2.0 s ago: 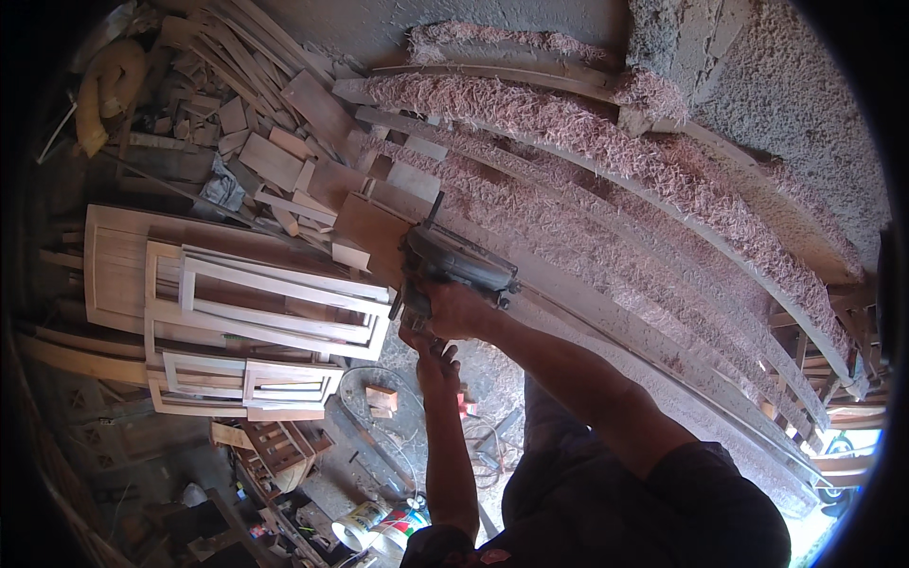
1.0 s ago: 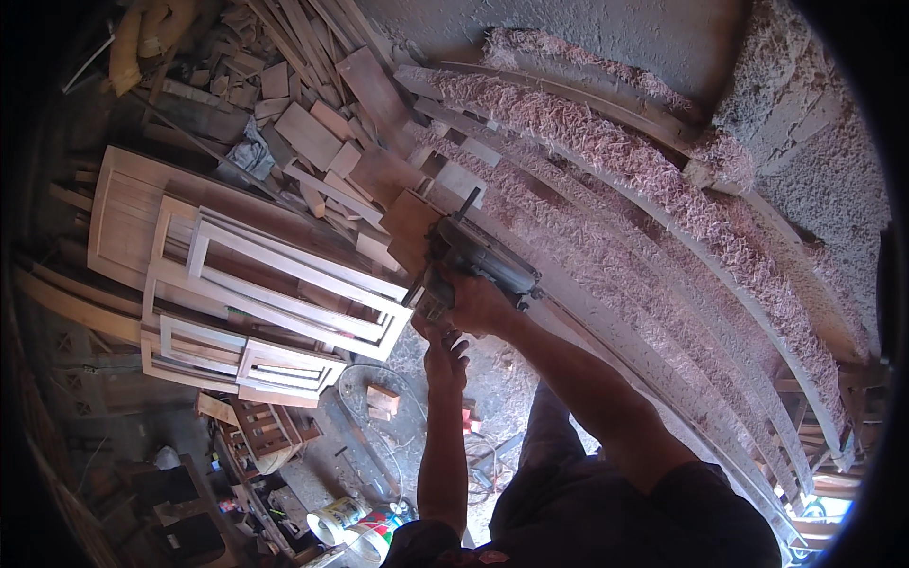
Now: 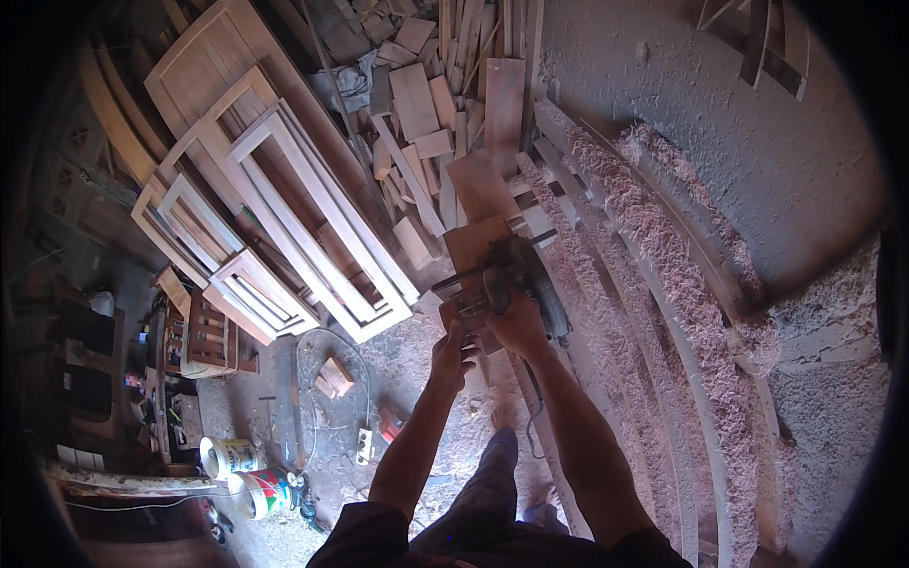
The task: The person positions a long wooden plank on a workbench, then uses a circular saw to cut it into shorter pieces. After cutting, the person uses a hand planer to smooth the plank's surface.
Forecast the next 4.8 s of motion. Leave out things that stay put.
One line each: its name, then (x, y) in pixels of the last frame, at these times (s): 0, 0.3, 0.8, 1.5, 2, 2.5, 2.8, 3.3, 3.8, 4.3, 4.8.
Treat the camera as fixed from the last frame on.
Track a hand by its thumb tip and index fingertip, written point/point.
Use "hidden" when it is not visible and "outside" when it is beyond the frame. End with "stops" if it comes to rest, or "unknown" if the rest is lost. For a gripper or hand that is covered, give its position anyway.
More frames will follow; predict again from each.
dark circular saw with edge guide: (504, 284) (502, 275) (493, 256) (479, 221) (474, 216) (441, 252) (395, 371) (410, 438) (401, 377) (409, 373) (422, 384)
left hand: (455, 320)/(472, 332) (450, 306)/(466, 320) (446, 287)/(461, 302) (438, 255)/(452, 270) (428, 249)/(446, 251) (389, 321)/(407, 293) (390, 438)/(409, 412) (450, 491)/(453, 491) (451, 496)/(445, 491) (440, 498)/(438, 497) (435, 502)/(433, 499)
right hand: (491, 312)/(497, 287) (484, 298)/(492, 276) (477, 276)/(482, 254) (466, 239)/(471, 222) (470, 243)/(475, 227) (443, 324)/(434, 280) (414, 431)/(407, 392) (427, 446)/(423, 436) (426, 408)/(422, 399) (431, 398)/(433, 389) (441, 409)/(442, 399)

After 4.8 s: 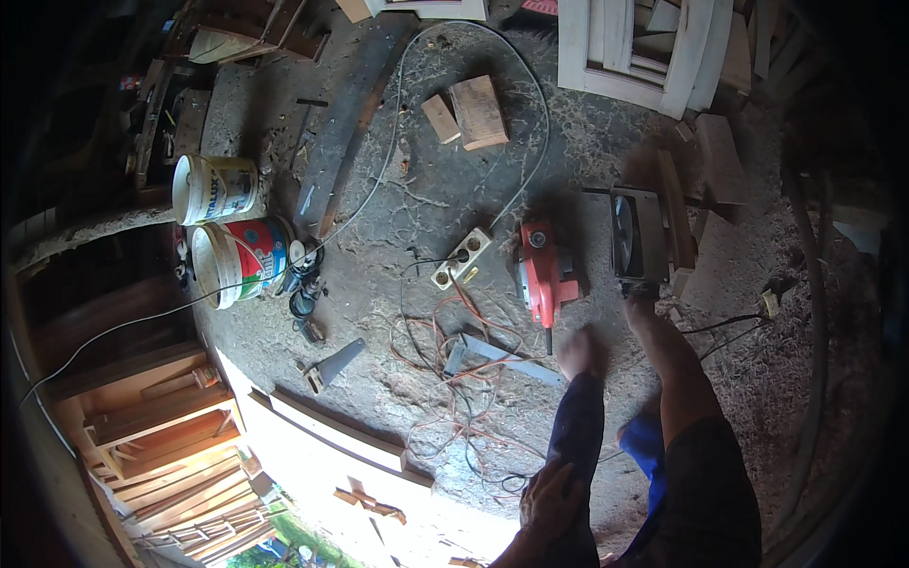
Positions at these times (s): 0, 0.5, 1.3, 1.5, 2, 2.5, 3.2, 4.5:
long wide wooden plank: (776, 453) (776, 453) (719, 495) (716, 493) (723, 515) (725, 565) outside outside
long thin wooden strip: hidden hidden (724, 553) (722, 560) outside outside outside outside
left hand: (581, 483)/(569, 463) (570, 469)/(561, 446) outside/(777, 553) outside/(779, 546) unknown
right hand: (629, 285)/(635, 269) (596, 387)/(602, 361) (702, 567)/(722, 562) outside unknown

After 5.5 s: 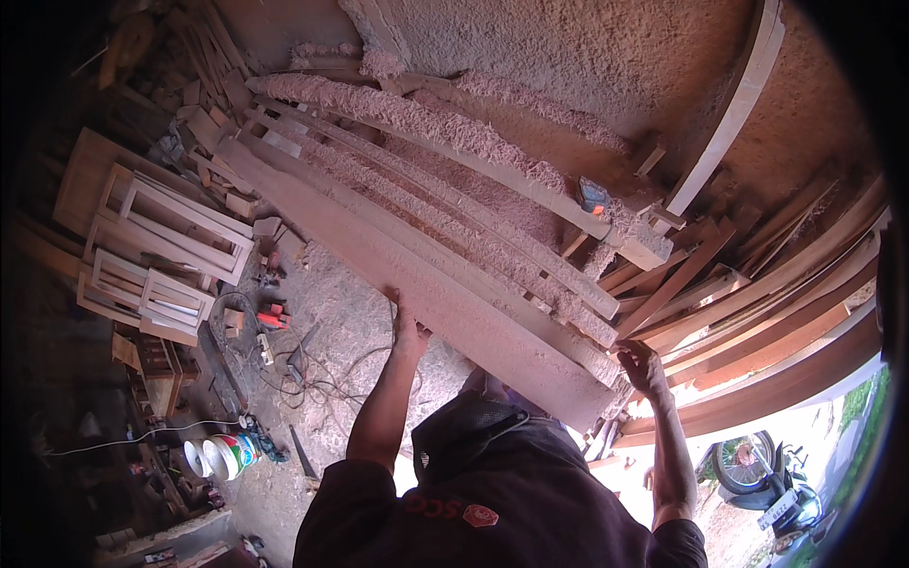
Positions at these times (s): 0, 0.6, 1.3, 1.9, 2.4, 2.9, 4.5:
long wide wooden plank: (405, 277) (396, 314) (391, 304) (389, 273) (385, 262) (385, 252) (423, 285)
small wooden block: hidden (566, 378) (581, 375) (649, 245) stops
left hand: (398, 290)/(415, 291) (373, 301)/(397, 296) (379, 302)/(402, 294) (403, 302)/(427, 295) (393, 288)/(412, 291) (386, 287)/(407, 276) (398, 244)/(366, 252)
right hand: (624, 354)/(623, 339) (584, 399)/(561, 369) (603, 394)/(589, 358) (639, 273)/(662, 243) (580, 351)/(597, 336) (581, 354)/(594, 343) (612, 411)/(610, 409)

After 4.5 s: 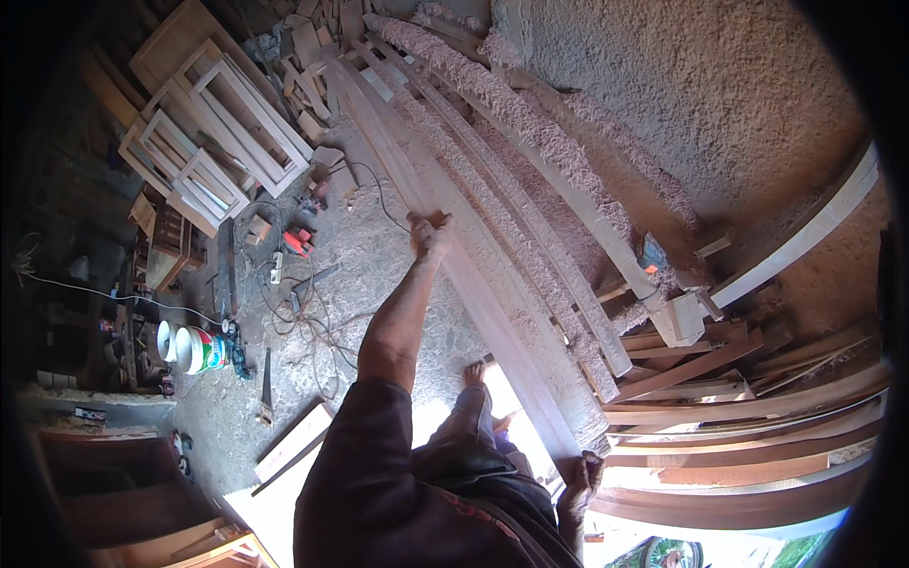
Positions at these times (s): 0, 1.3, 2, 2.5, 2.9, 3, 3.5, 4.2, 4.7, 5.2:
red electric hand planer: (298, 241) (298, 241) (298, 241) (297, 243) (316, 251) (318, 254) (285, 253) (434, 345) (475, 431) (493, 486)
left hand: (452, 220)/(418, 215) (356, 387)/(368, 394) (364, 407)/(377, 411) (328, 366)/(341, 373) (320, 364)/(332, 372) (318, 364)/(330, 372) (308, 393)/(317, 398) (374, 395)/(381, 389) (406, 452)/(415, 446) (548, 480)/(565, 435)
right hand: (583, 463)/(583, 461) (446, 349)/(445, 338) (331, 257)/(336, 257) (305, 246)/(304, 233) (319, 257)/(318, 248) (319, 257)/(318, 247) (286, 257)/(291, 253) (401, 348)/(409, 343) (479, 429)/(474, 419) (487, 472)/(488, 470)

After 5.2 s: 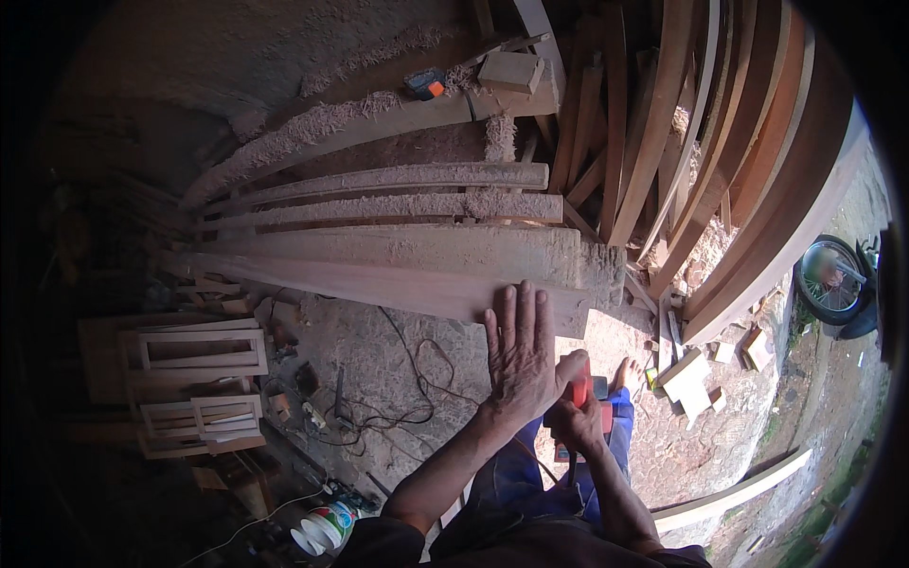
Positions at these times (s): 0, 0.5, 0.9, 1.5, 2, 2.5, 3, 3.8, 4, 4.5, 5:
red electric hand planer: (581, 405) (600, 387) (603, 391) (603, 389) (584, 394) (372, 396) (320, 306) (348, 306) (303, 301) (248, 285) (214, 277)
long wide wooden plank: (362, 284) (301, 252) stops
left hand: (583, 352)/(538, 292) (538, 459)/(516, 443) (535, 455)/(515, 437) (533, 452)/(514, 435) (548, 452)/(534, 426) (573, 434)/(573, 418) (434, 404)/(432, 409) (444, 392)/(446, 402) (431, 391)/(435, 403) (408, 366)/(413, 371) (351, 363)/(358, 373)
right hand: (560, 399)/(565, 394) (586, 396)/(592, 389) (588, 397)/(602, 394) (589, 395)/(606, 388) (568, 417)/(575, 402) (412, 414)/(425, 389) (337, 274)/(375, 280) (366, 290)/(407, 293) (313, 283)/(356, 285) (245, 274)/(275, 272) (211, 266)/(234, 267)

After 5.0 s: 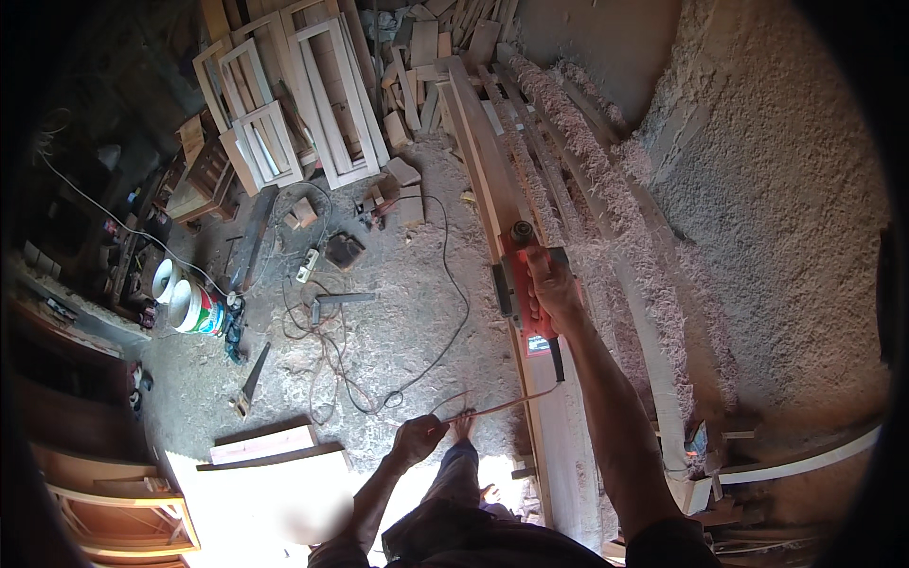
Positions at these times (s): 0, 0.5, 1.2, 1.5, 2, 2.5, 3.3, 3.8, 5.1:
red electric hand planer: (530, 281) (502, 195) (521, 234) (561, 437) outside outside (572, 489) (544, 360) (486, 136)
left hand: (448, 425)/(438, 431) (437, 398)/(431, 403) (389, 440)/(385, 444) (383, 461)/(381, 462) (477, 555)/(473, 550) (470, 550)/(464, 545) (437, 485)/(430, 486) (401, 407)/(398, 407) (388, 253)/(384, 258)
right hand: (530, 248)/(530, 278) (499, 158)/(502, 183) (516, 184)/(514, 211) (573, 415)/(565, 426) outside outside (577, 489)/(568, 494) (554, 334)/(547, 358) (483, 112)/(487, 136)

